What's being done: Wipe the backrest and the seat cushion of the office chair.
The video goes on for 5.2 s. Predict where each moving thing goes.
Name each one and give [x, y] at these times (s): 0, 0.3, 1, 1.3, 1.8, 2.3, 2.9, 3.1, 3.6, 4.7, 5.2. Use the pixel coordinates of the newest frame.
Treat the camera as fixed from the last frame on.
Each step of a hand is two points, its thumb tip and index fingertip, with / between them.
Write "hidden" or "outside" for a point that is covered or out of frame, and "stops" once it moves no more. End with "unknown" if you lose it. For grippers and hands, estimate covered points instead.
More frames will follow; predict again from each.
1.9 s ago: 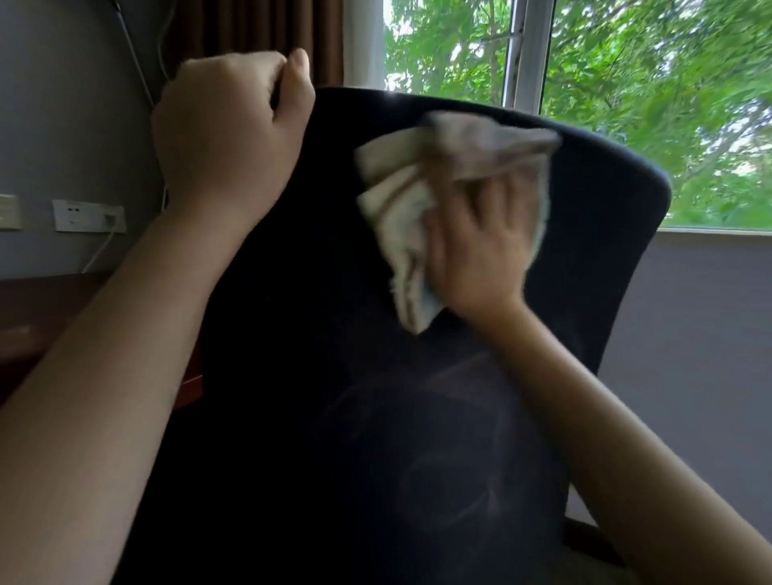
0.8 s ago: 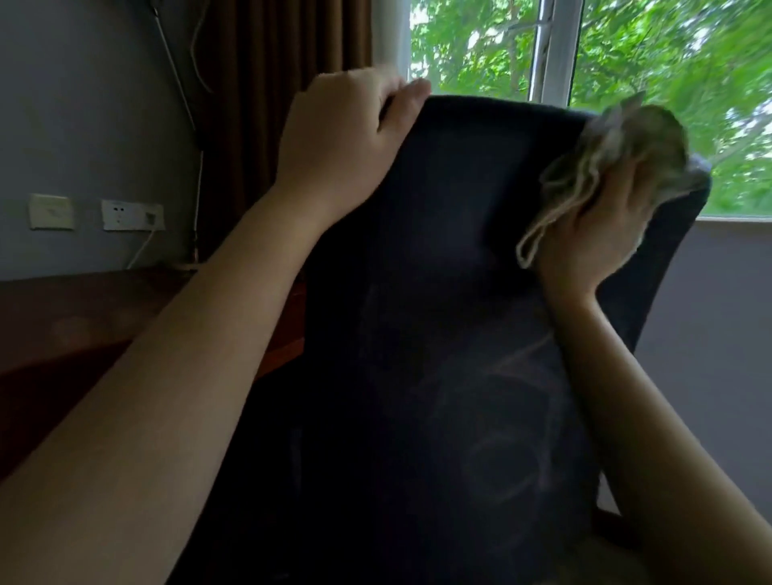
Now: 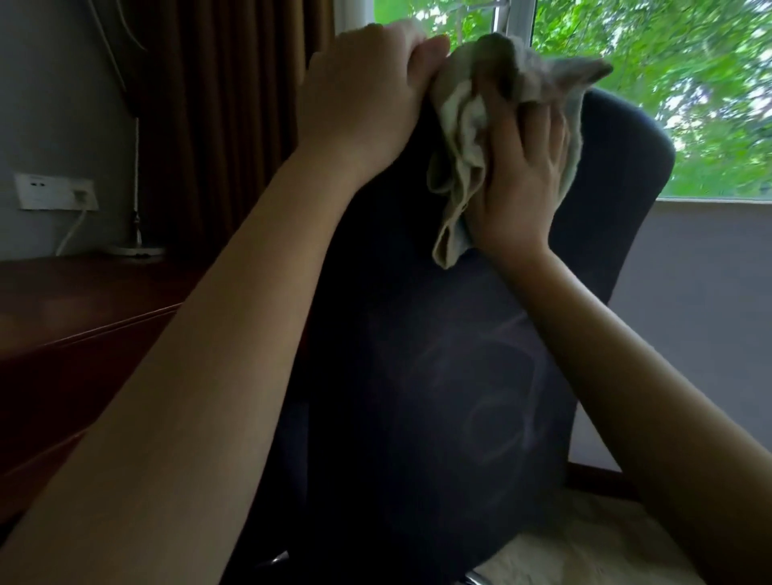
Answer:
pale cleaning cloth: [501, 109] [382, 313] [413, 241] [377, 338] [608, 221] [464, 231] [539, 235] [389, 301] [657, 244] [650, 209] [490, 241]
black office chair: [452, 332] [458, 337] [467, 340] [466, 328] [457, 327] [462, 326] [459, 323] [457, 325] [474, 318] [501, 283] [511, 295]
left hand: [444, 17]/[418, 56] [428, 14]/[416, 35] [425, 17]/[399, 46] [422, 13]/[397, 35] [420, 16]/[393, 36] [422, 16]/[388, 44] [419, 15]/[383, 45] [418, 18]/[380, 41] [561, 56]/[518, 48] [622, 108]/[569, 68] [665, 49]/[563, 98]
right hand: [466, 137]/[491, 83] [343, 324]/[322, 293] [394, 261]/[384, 227] [383, 327]/[361, 328] [572, 232]/[600, 217] [455, 238]/[464, 218] [499, 238]/[533, 212] [377, 281]/[356, 265] [629, 241]/[648, 237] [646, 203]/[645, 204] [445, 255]/[456, 205]

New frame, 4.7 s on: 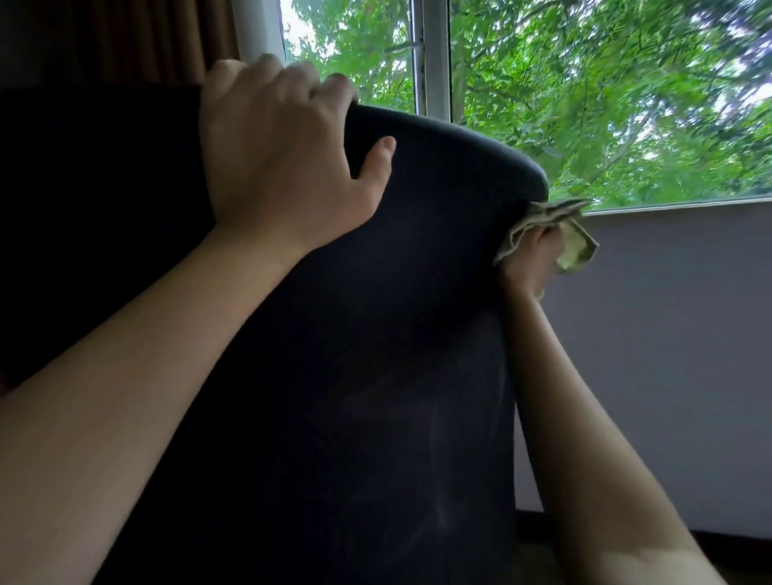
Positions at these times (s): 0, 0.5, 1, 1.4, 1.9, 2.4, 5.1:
pale cleaning cloth: [549, 232] [297, 301] [541, 234] [533, 275] [550, 113] [526, 415] hidden
black office chair: [302, 356] [315, 371] [281, 376] [272, 379] [249, 402] [226, 402] hidden
left hand: [391, 125]/[335, 87] [410, 47]/[346, 122] [402, 82]/[357, 126] [374, 84]/[345, 106] [297, 69]/[288, 77] [175, 56]/[175, 75] unknown
right hand: [540, 225]/[546, 226] [219, 329]/[241, 262] [520, 224]/[536, 229] [517, 272]/[526, 275] [534, 103]/[550, 101] [519, 417]/[539, 420] unknown

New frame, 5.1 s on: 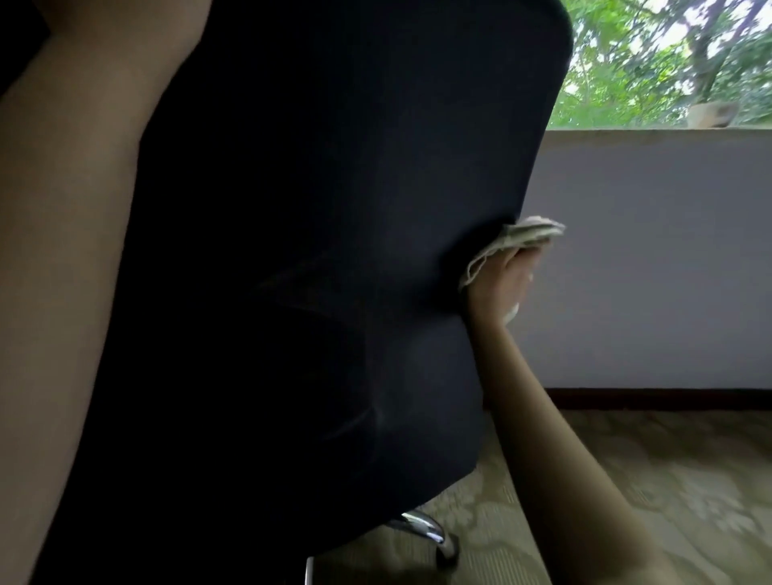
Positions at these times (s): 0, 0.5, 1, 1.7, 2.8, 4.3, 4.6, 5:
pale cleaning cloth: hidden hidden [483, 251] [490, 231] [470, 174] [312, 310] [452, 233] [224, 315]

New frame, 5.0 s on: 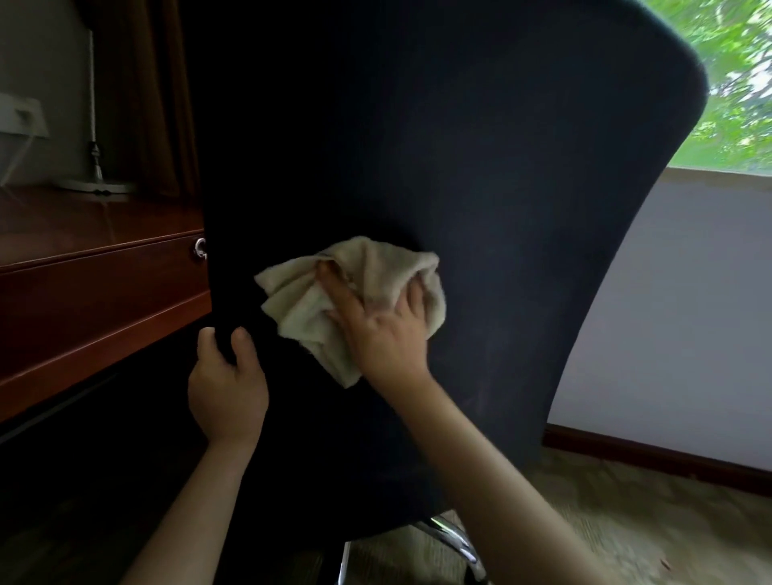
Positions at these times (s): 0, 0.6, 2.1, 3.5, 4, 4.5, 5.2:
pale cleaning cloth: [350, 296] [476, 265] [621, 232] [330, 178] [320, 524] [275, 403] [290, 507]
black office chair: [404, 241] [398, 245] [410, 247] [417, 268] [393, 314] [372, 340] [374, 320]
left hand: [235, 327]/[237, 339] [238, 332]/[241, 343] [257, 333]/[254, 345] [239, 388]/[264, 397] [238, 435]/[252, 422] [179, 443]/[230, 440] [225, 403]/[219, 393]
right hand: [333, 299]/[332, 260] [450, 256]/[499, 242] [597, 235]/[623, 238] [308, 211]/[290, 176] [370, 546]/[333, 537] [268, 452]/[239, 424] [319, 548]/[292, 537]

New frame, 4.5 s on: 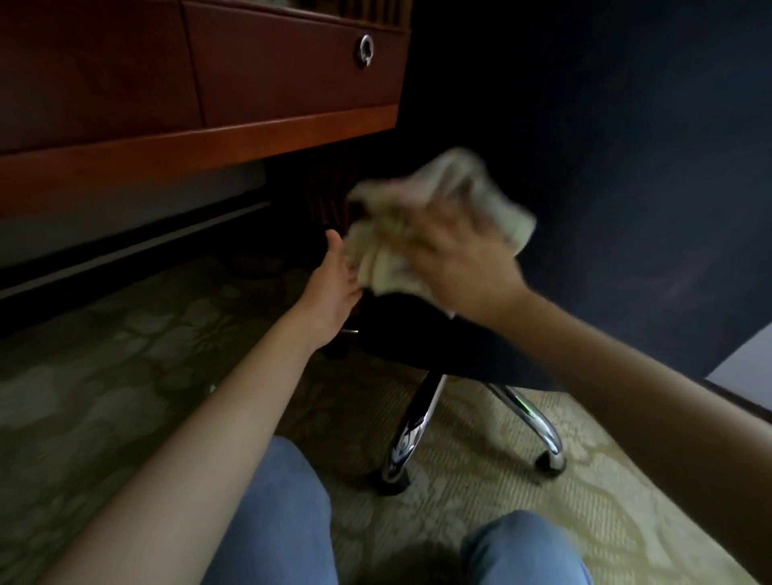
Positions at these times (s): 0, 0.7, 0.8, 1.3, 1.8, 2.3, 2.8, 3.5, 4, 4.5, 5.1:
pale cleaning cloth: [432, 217] [412, 332] [434, 259] [445, 283] [580, 60] [434, 367] [577, 98] [688, 20] [467, 364] [755, 77] [583, 305]
black office chair: [567, 169] [574, 145] [577, 133] [594, 130] [588, 143] [595, 143] [604, 148] [606, 153] [598, 156] [606, 161] [622, 133]
left hand: [337, 230]/[377, 249] [382, 205]/[373, 200] [386, 202]/[373, 198] [389, 210]/[379, 208] [389, 211]/[376, 209] [396, 218]/[379, 211] [408, 221]/[388, 217] [406, 223]/[384, 221] [410, 227]/[391, 219] [412, 232]/[391, 221] [418, 234]/[395, 223]
right hand: [413, 267]/[394, 227] [432, 374]/[410, 357] [434, 295]/[422, 280] [452, 314]/[434, 299] [559, 87]/[560, 56] [476, 436]/[442, 399] [556, 115]/[565, 86] [626, 57]/outside [475, 383]/[460, 376] [706, 103]/[745, 40] [605, 317]/[606, 283]

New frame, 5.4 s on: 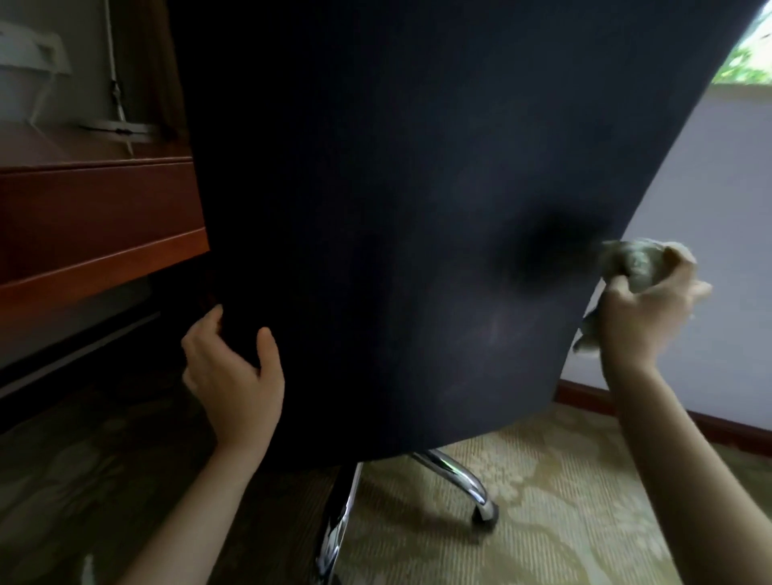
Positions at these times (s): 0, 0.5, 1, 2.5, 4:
pale cleaning cloth: [627, 275] [561, 282] [369, 298] [596, 254] [485, 408]
black office chair: [410, 211] [416, 184] [412, 187] [401, 183] [366, 207]
left hand: [268, 327]/[227, 308] [223, 156]/[209, 161] [225, 164]/[213, 167] [212, 165]/[195, 163] [169, 221]/[158, 220]
right hand: [628, 274]/[666, 243] [529, 273]/[568, 250] [341, 301]/[341, 274] [630, 210]/[636, 218] [461, 426]/[446, 429]

